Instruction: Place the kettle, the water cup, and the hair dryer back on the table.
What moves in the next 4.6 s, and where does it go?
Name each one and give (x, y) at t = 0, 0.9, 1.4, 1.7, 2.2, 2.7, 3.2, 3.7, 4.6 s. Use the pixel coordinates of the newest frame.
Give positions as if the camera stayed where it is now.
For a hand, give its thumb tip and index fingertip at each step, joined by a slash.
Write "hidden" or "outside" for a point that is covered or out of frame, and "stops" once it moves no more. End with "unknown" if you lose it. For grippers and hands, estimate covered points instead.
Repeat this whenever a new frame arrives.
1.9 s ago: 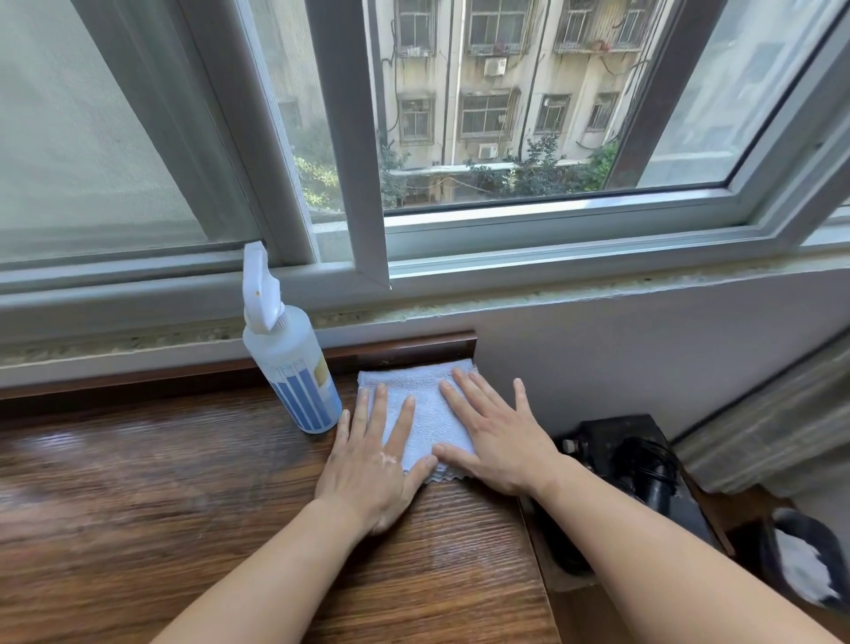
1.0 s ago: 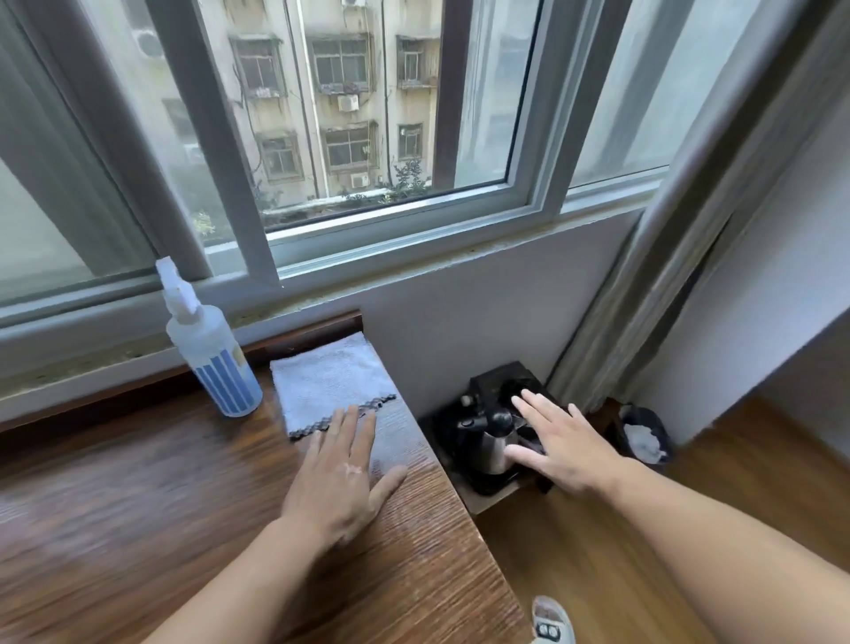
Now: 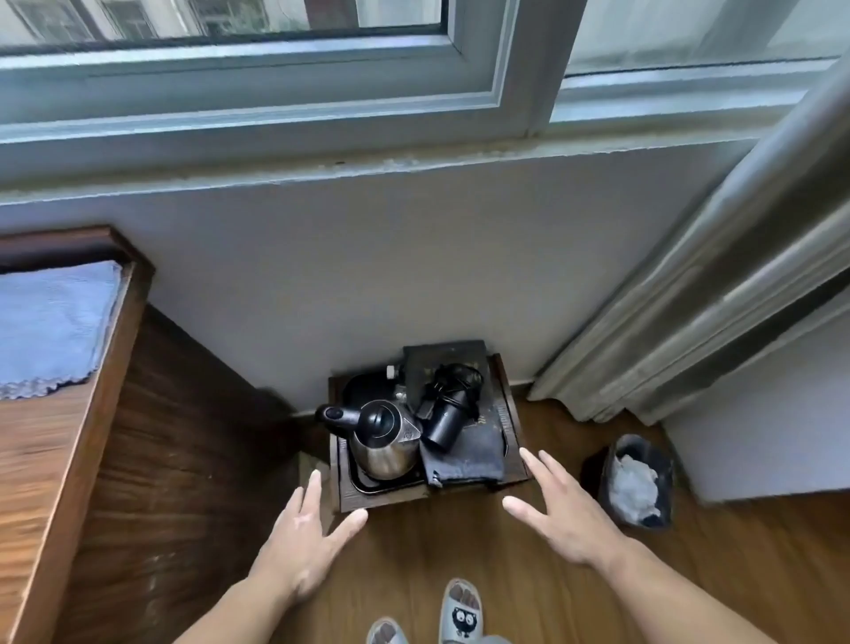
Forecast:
stainless steel kettle: (384, 440) (384, 440) (384, 432) (382, 433) (331, 437) outside outside outside outside
black hair dryer: (449, 405) (449, 405) (452, 413) (465, 407) (504, 354) (231, 418) outside outside outside
gray drawstring bag: (456, 422) (456, 422) (459, 430) (472, 427) (516, 412) (313, 463) outside outside outside
black plastic tray: (412, 432) (419, 443) (422, 440) (427, 447) (434, 457) (256, 502) outside outside outside
blue-label water bottle: (397, 373) (397, 373) (402, 365) (405, 359) (376, 300) (160, 305) outside outside outside
left hand: (361, 507)/(310, 466) (382, 469)/(348, 426) (386, 469)/(349, 424) (387, 480)/(345, 426) (340, 552)/(254, 428) outside unknown
right hand: (505, 500)/(522, 448) (469, 445)/(480, 402) (467, 454)/(483, 407) (486, 458)/(503, 399) (570, 467)/(572, 339) (338, 583)/(372, 370) outside outside outside

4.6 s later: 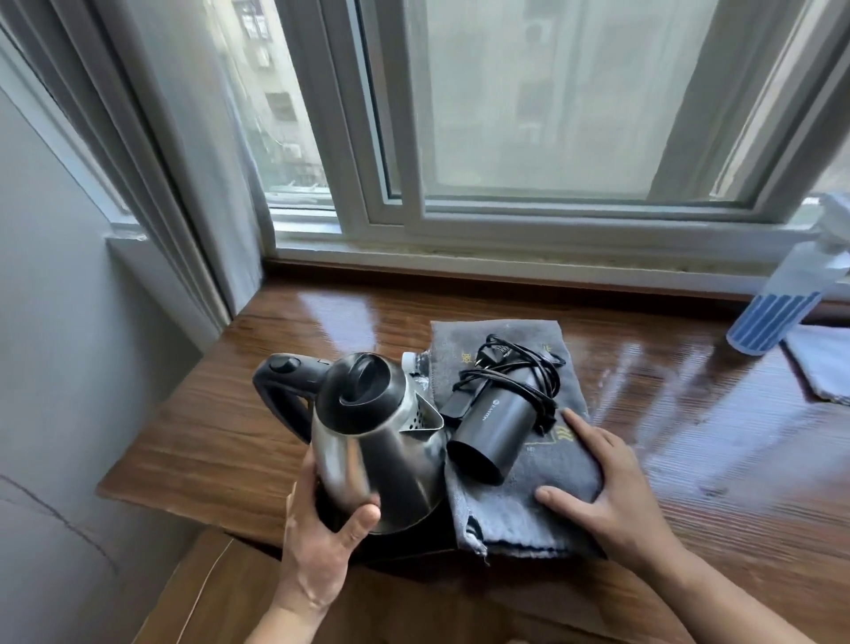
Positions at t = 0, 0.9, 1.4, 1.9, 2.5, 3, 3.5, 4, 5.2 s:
stainless steel kettle: (375, 444) (237, 387) (236, 381) stops
black hair dryer: (501, 412) (317, 380) (314, 374) (296, 367) (307, 367) (404, 385) (549, 431) (564, 432) (562, 431)
gray drawstring bag: (514, 451) (313, 412) (309, 405) (298, 402) (310, 401) (398, 419) (553, 462) (566, 461) (539, 433)
black plastic tray: (442, 478) (298, 424) (296, 416) (317, 403) stops
blue-label water bottle: (422, 363) (324, 341) (328, 333) (350, 344) stops
blue-label water bottle: hidden (300, 357) (300, 348) (341, 376) stops
left hand: (380, 500)/(338, 449) (193, 418)/(213, 386) (191, 412)/(216, 379) (242, 447)/(246, 387) (278, 403)/(268, 377) (380, 449)/(363, 409) (530, 493)/(513, 450) (530, 501)/(510, 456) (288, 320)/(333, 296)
right hand: (542, 496)/(564, 408) (331, 454)/(388, 395) (326, 447)/(386, 391) (345, 368)/(394, 328) (335, 357)/(369, 345) (428, 375)/(455, 359) (571, 428)/(592, 408) (593, 428)/(610, 399) (369, 347)/(384, 316)

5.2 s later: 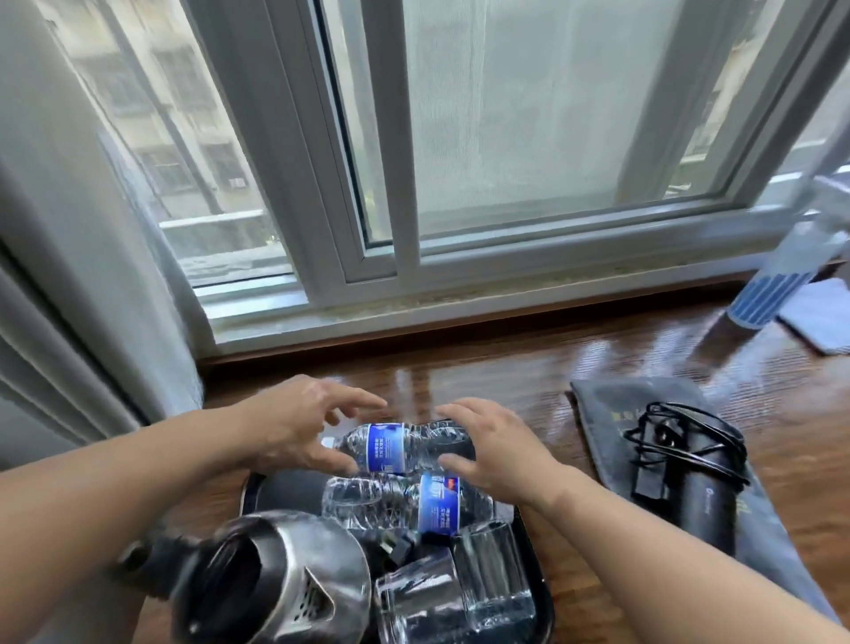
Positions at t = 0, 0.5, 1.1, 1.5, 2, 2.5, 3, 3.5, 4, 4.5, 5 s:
blue-label water bottle: (402, 447) (393, 452) (463, 396) (501, 404) (465, 395) (477, 423) (473, 421) (469, 401) stops
blue-label water bottle: (414, 505) (414, 505) (415, 500) (413, 491) (391, 420) (392, 427) (398, 414) (411, 419) stops
left hand: (370, 480)/(398, 412) (344, 475)/(372, 424) (390, 521)/(410, 467) (393, 511)/(399, 475) (384, 458)/(400, 401) (387, 474)/(413, 403) (410, 433)/(404, 378) (431, 412)/(428, 388) (439, 401)/(421, 382) (443, 404)/(404, 367) outside/(431, 557)
right hand: (439, 453)/(434, 403) (417, 457)/(414, 423) (469, 420)/(474, 393) (504, 426)/(512, 404) (461, 422)/(472, 392) (466, 448)/(483, 412) (457, 466)/(471, 419) (446, 456)/(461, 404) (454, 453)/(458, 404) (460, 460)/(461, 407) (526, 632)/(487, 507)

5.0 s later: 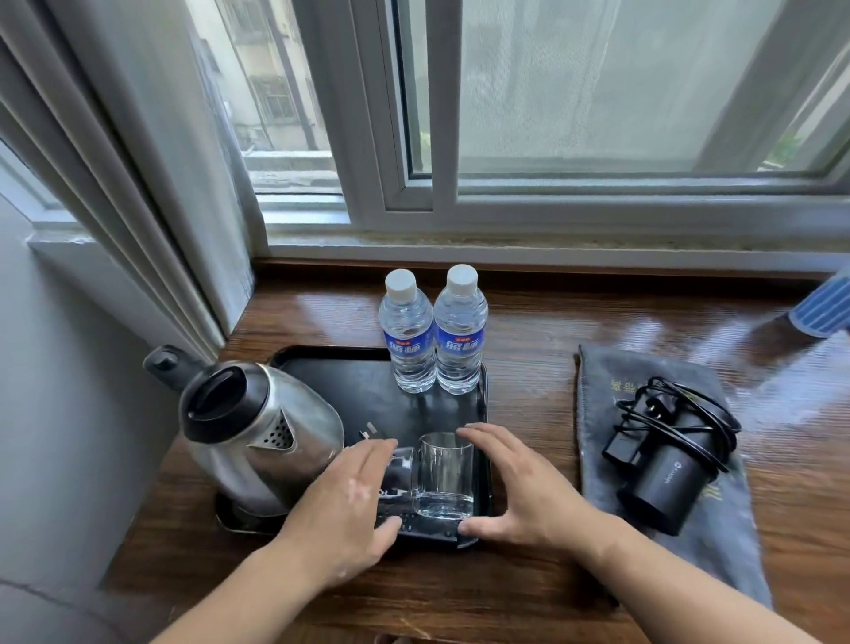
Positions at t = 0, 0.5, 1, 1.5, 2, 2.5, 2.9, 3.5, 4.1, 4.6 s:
stainless steel kettle: (259, 436) (259, 436) (259, 436) (259, 436) (259, 436) (259, 436) (259, 436) (259, 436) (259, 436) (271, 417)
clear drinking glass: (445, 475) (458, 455) (457, 428) (455, 413) stops
clear drinking glass: (396, 478) (402, 480) (403, 471) (407, 463) (410, 447) (409, 443) (401, 419) (399, 404) stops
left hand: (401, 538)/(395, 450) (403, 519)/(406, 461) (414, 503)/(393, 445) (419, 499)/(392, 437) (436, 484)/(396, 416) (425, 466)/(391, 436) (409, 438)/(378, 415) (405, 425)/(370, 388) (292, 522)/(258, 498) (255, 491)/(223, 422)
right hand: (456, 527)/(455, 425) (474, 491)/(468, 409) (467, 447)/(473, 391) (466, 404)/(467, 408) (461, 391)/(469, 393) (452, 444)/(478, 389) (447, 435)/(475, 383) (446, 433)/(473, 387) (390, 497)/(401, 431) (260, 525)/(323, 434)

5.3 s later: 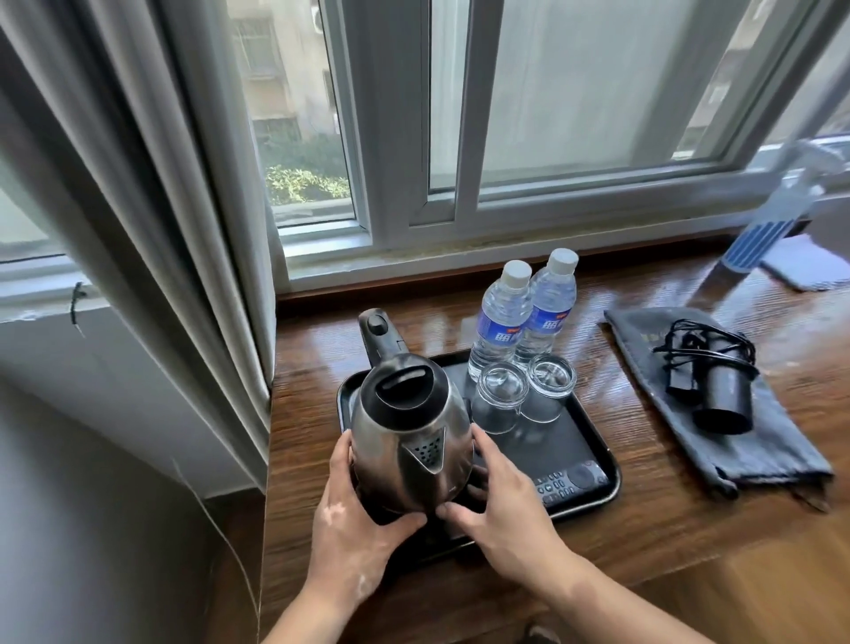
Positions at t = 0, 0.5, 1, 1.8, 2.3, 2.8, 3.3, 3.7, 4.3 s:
stainless steel kettle: (410, 436) (408, 421) (404, 418) (404, 418) (404, 418) (404, 418) (384, 398) (343, 362) (320, 332)
black plastic tray: (478, 454) (478, 454) (478, 454) (478, 454) (478, 454) (476, 449) (455, 427) (416, 396) (390, 372)
blue-label water bottle: (547, 309) (547, 309) (547, 309) (547, 309) (547, 309) (547, 309) (519, 296) (475, 270) (451, 252)
blue-label water bottle: (501, 321) (501, 321) (501, 321) (501, 321) (501, 321) (501, 321) (478, 306) (435, 280) (411, 260)
clear drinking glass: (546, 388) (546, 388) (546, 388) (546, 388) (546, 388) (546, 388) (521, 373) (479, 344) (453, 322)
clear drinking glass: (498, 397) (498, 397) (498, 397) (498, 397) (498, 397) (498, 397) (476, 382) (435, 351) (411, 329)
black remote control: (558, 486) (558, 486) (558, 486) (548, 492) (543, 488) (543, 488) (518, 469) (471, 428) (443, 399)
left hand: (433, 526)/(357, 426) (422, 509)/(363, 411) (428, 550)/(404, 506) (504, 514)/(507, 505) (480, 536)/(472, 527) (437, 565)/(350, 515) (414, 535)/(331, 482) (370, 482)/(297, 440) (344, 439)/(283, 403)
right hand: (437, 512)/(468, 421) (430, 494)/(466, 414) (559, 476)/(555, 426) (592, 489)/(561, 456) (603, 493)/(583, 430) (591, 508)/(591, 412) (563, 475)/(577, 380) (509, 438)/(520, 358) (474, 414)/(484, 348)

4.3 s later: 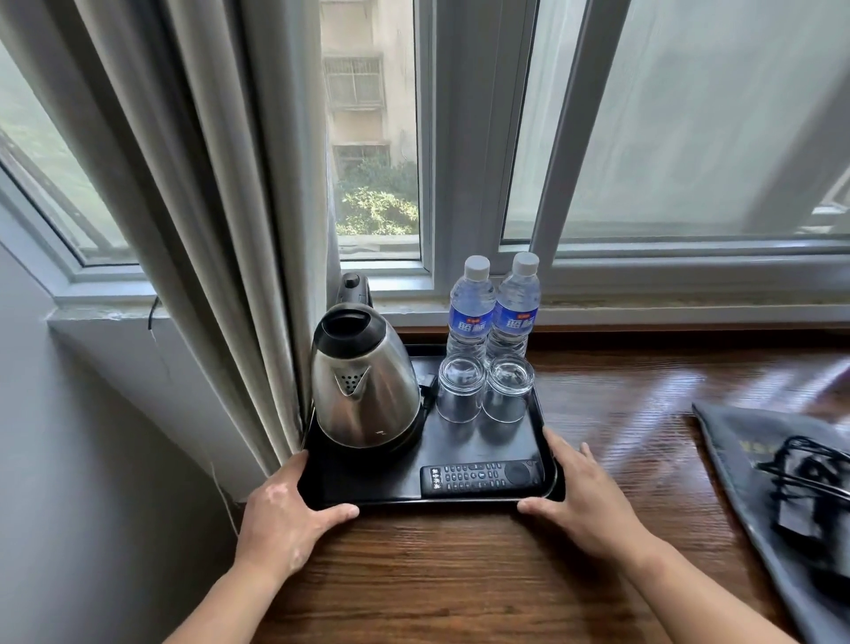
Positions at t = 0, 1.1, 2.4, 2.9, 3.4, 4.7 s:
black hair dryer: (813, 505) (813, 505) (796, 497) (652, 511) stops
gray drawstring bag: (784, 511) (784, 511) (784, 511) (784, 511) (824, 557) outside
left hand: (365, 505)/(313, 448) (369, 503)/(312, 460) outside/(752, 446) (703, 574)/(595, 474) (824, 558)/(761, 476) (758, 551)/(756, 513)
right hand: (515, 506)/(539, 424) (539, 507)/(569, 429) (844, 506)/(835, 451) (689, 512)/(666, 453) (770, 451)/(740, 426) (820, 532)/(804, 518)

